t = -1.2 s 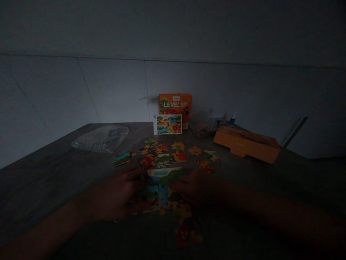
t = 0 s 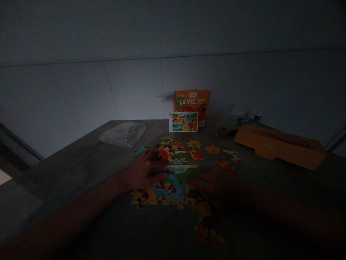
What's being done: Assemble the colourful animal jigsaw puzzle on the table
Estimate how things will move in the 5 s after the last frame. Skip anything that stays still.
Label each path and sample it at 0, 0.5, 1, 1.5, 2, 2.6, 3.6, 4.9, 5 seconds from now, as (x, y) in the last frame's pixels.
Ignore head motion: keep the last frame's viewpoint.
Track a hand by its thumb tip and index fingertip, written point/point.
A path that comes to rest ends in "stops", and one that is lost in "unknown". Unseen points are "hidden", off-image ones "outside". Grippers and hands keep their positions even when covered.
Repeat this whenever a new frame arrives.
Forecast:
red lion mane puzzle piece: (163, 155) (154, 151) (165, 179) (164, 174) (160, 170) (162, 172) (175, 207) (182, 227) (182, 227)
left hand: (166, 176)/(170, 166) (153, 149)/(154, 157) (170, 176)/(154, 188) (166, 168)/(156, 182) (164, 161)/(153, 174) (162, 170)/(164, 161) (180, 197)/(173, 202) (174, 243)/(180, 225) (175, 241)/(182, 228)

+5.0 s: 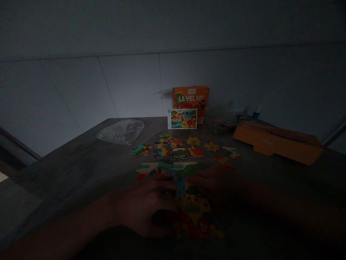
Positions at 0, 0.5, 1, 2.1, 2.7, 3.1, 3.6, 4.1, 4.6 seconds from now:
left hand: (175, 237)/(181, 224) (172, 217)/(175, 214) (168, 200)/(164, 207) (159, 168)/(155, 177) (156, 173)/(153, 178) (146, 197)/(151, 180) (143, 202)/(153, 180) (145, 198)/(157, 179) (145, 199)/(161, 177)
right hand: (196, 187)/(188, 183) (196, 187)/(189, 183) (196, 188)/(189, 183) (197, 194)/(190, 188) (197, 198)/(204, 200) (213, 169)/(218, 168) unknown

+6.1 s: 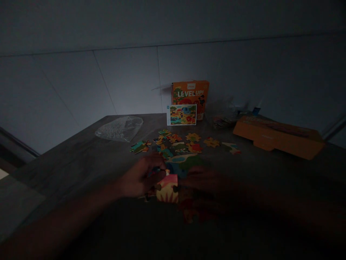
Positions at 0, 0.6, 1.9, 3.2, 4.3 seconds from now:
yellow and red puzzle piece with spiky leaves: (168, 188) (165, 197) (163, 200) (190, 239) (188, 240)
left hand: (168, 172)/(164, 179) (154, 212)/(169, 184) (149, 219)/(156, 189) outside/(179, 223) (178, 258)/(178, 217)
right hand: (191, 201)/(176, 186) (196, 211)/(178, 182) (226, 227)/(185, 198) (220, 235)/(181, 192) (212, 217)/(179, 185)

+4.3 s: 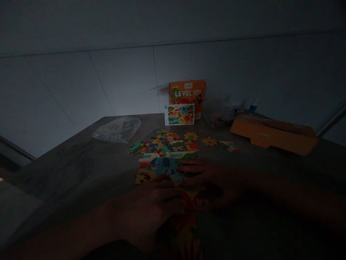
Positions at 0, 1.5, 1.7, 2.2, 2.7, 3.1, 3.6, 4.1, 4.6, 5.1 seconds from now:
left hand: (178, 258)/(177, 216) (174, 255)/(185, 215) (173, 257)/(182, 218) (168, 245)/(181, 216) (170, 239)/(182, 214) (172, 211)/(179, 195) (161, 167)/(163, 157) (159, 166)/(162, 154) (142, 149)/(136, 150) (136, 140)/(135, 147)

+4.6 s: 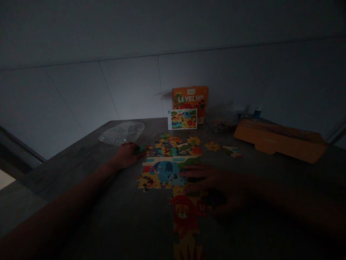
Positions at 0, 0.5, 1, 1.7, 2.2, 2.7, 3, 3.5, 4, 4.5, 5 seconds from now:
teal and green puzzle piece: (139, 151) (139, 149) (176, 181) (175, 178) (170, 169) (157, 151) (154, 151) stops
orange-red and yellow puzzle piece: (196, 150) (196, 150) (196, 150) (196, 150) (196, 150) (196, 150) (196, 150) (199, 152) (203, 153) (206, 153) (203, 154)
left hand: (146, 153)/(139, 153) (140, 144)/(139, 150) (159, 179)/(178, 175) (167, 191)/(171, 179) (162, 175)/(168, 162) (156, 158)/(156, 152) (154, 156)/(154, 153) (167, 193)/(178, 171) stops
right hand: (214, 223)/(183, 194) (213, 220)/(184, 193) (211, 217)/(182, 190) (214, 220)/(183, 190) (214, 221)/(183, 190) (201, 200)/(185, 178) (198, 164)/(193, 152) (203, 158)/(202, 157) (203, 157)/(203, 151) (204, 159)/(205, 146) (204, 151)/(208, 143)

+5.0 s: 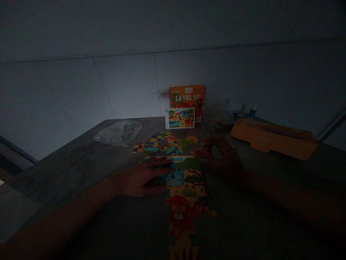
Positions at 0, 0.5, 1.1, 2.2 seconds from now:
orange-red and yellow puzzle piece: (201, 153) (193, 163) (192, 168) (194, 175)
left hand: (164, 192)/(176, 170) (168, 196)/(185, 174) (170, 198)/(185, 173) (168, 206)/(185, 181)
right hand: (202, 150)/(205, 142) (198, 167)/(188, 157) (198, 178)/(185, 155) (199, 192)/(186, 166)

